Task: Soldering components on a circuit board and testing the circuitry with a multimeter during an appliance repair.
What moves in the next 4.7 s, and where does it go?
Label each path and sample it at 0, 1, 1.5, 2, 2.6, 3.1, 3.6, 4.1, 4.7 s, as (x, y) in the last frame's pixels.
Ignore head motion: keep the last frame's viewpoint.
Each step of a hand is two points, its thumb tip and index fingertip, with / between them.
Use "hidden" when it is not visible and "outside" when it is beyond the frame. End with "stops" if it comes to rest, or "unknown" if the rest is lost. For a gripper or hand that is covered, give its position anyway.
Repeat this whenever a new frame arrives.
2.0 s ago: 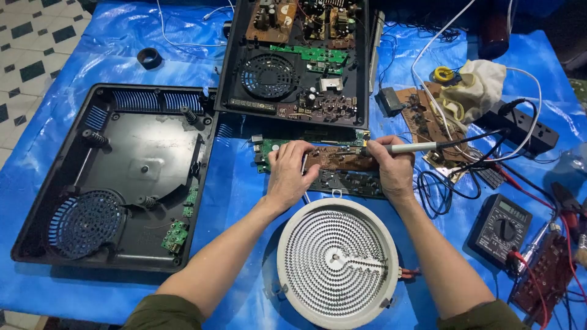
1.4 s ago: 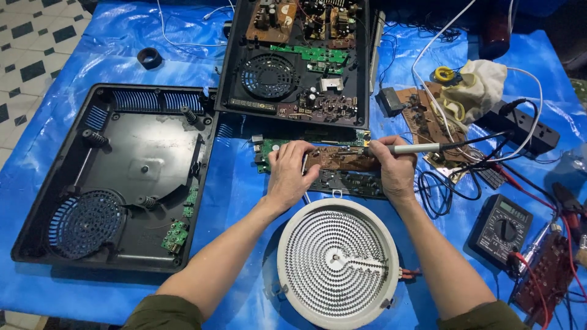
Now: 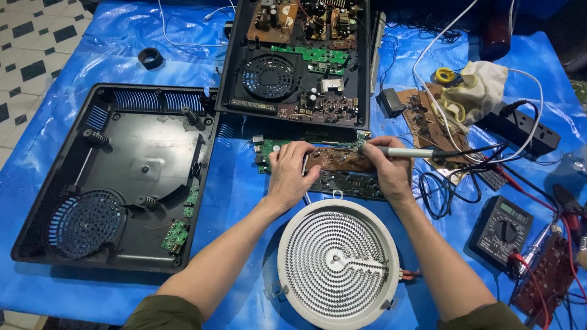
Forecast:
white-handled soldering iron: (397, 152) (391, 157) (388, 161) (382, 170) (366, 184) (360, 192) (361, 190) (370, 176) (377, 172)
right hand: (361, 146)/(365, 144) (355, 151)/(360, 147) (353, 154)/(358, 151) (350, 158)/(350, 153) (338, 171)/(338, 165) (335, 173)/(337, 170) (336, 172)/(336, 168) (341, 162)/(340, 157) (347, 157)/(346, 155)

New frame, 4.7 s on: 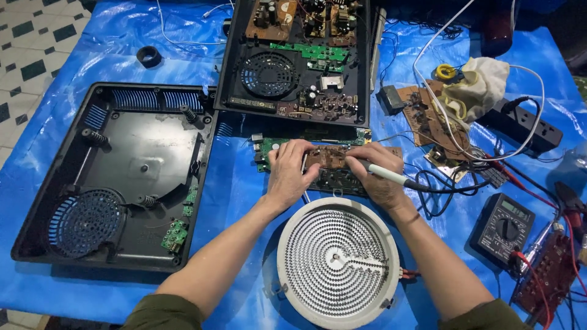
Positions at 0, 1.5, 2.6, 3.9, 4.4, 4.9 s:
right hand: (347, 155)/(346, 154) (345, 156)/(343, 152) (345, 156)/(344, 152) (340, 158)/(340, 153) (343, 157)/(344, 151) (337, 162)/(340, 153)

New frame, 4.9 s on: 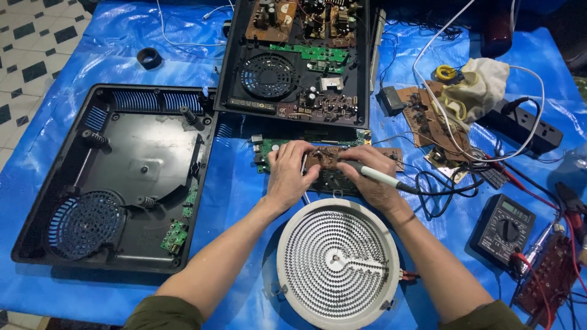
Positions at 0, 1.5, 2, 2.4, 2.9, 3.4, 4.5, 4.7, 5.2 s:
white-handled soldering iron: (369, 171) (365, 178) (365, 176) (365, 176) (362, 178) (364, 177) (366, 174) (364, 174) (359, 179)
right hand: (337, 163)/(340, 153) (336, 168)/(334, 161) (337, 168)/(335, 160) (336, 168)/(334, 160) (333, 170)/(332, 159) (334, 168)/(333, 161) (335, 167)/(334, 158) (334, 167)/(333, 159) (328, 173)/(327, 163)

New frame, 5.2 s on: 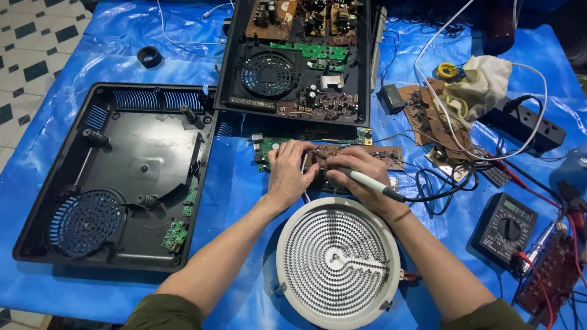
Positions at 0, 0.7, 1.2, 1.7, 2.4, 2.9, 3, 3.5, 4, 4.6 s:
white-handled soldering iron: (360, 178) (366, 173) (368, 172) stops
right hand: (329, 172)/(327, 162) (336, 163)/(334, 154) (337, 163)/(336, 155) (337, 164)/(336, 155) (335, 165)/(335, 155) (338, 162)/(337, 153) stops

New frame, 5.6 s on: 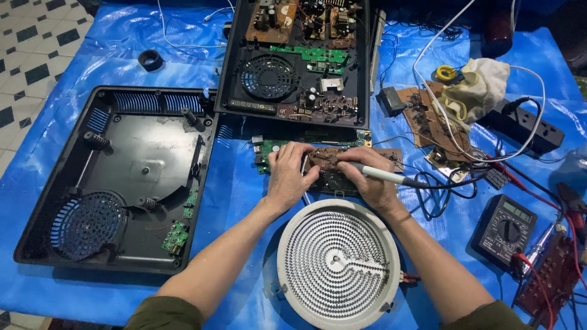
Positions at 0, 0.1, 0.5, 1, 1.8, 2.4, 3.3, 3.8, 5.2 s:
white-handled soldering iron: (371, 171) (380, 170) (380, 170) (381, 170) (381, 169) (382, 170) (383, 168) (437, 156) (485, 190)
right hand: (339, 162)/(338, 156) (347, 157)/(344, 154) (349, 156)/(345, 154) (351, 154)/(346, 155) (350, 155)/(346, 155) (351, 154)/(347, 154) (353, 153)/(348, 153) (400, 140)/(397, 138) (515, 175)/(498, 190)

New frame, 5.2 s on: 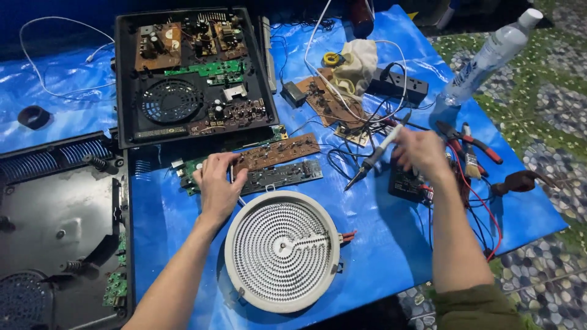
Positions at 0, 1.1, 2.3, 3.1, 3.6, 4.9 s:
red multimeter probe: hidden hidden (463, 101) (360, 228) (289, 224) (280, 226)
left hand: (246, 170)/(240, 156) (246, 169)/(239, 154) (245, 170)/(239, 155) (347, 239)/(352, 222) (290, 206)/(297, 218) (284, 212)/(296, 200)
right hand: (401, 129)/(395, 144) (494, 143)/(482, 128) (461, 113)/(460, 109) (377, 253)/(372, 241) (468, 217)/(473, 229) (469, 181)/(479, 148)

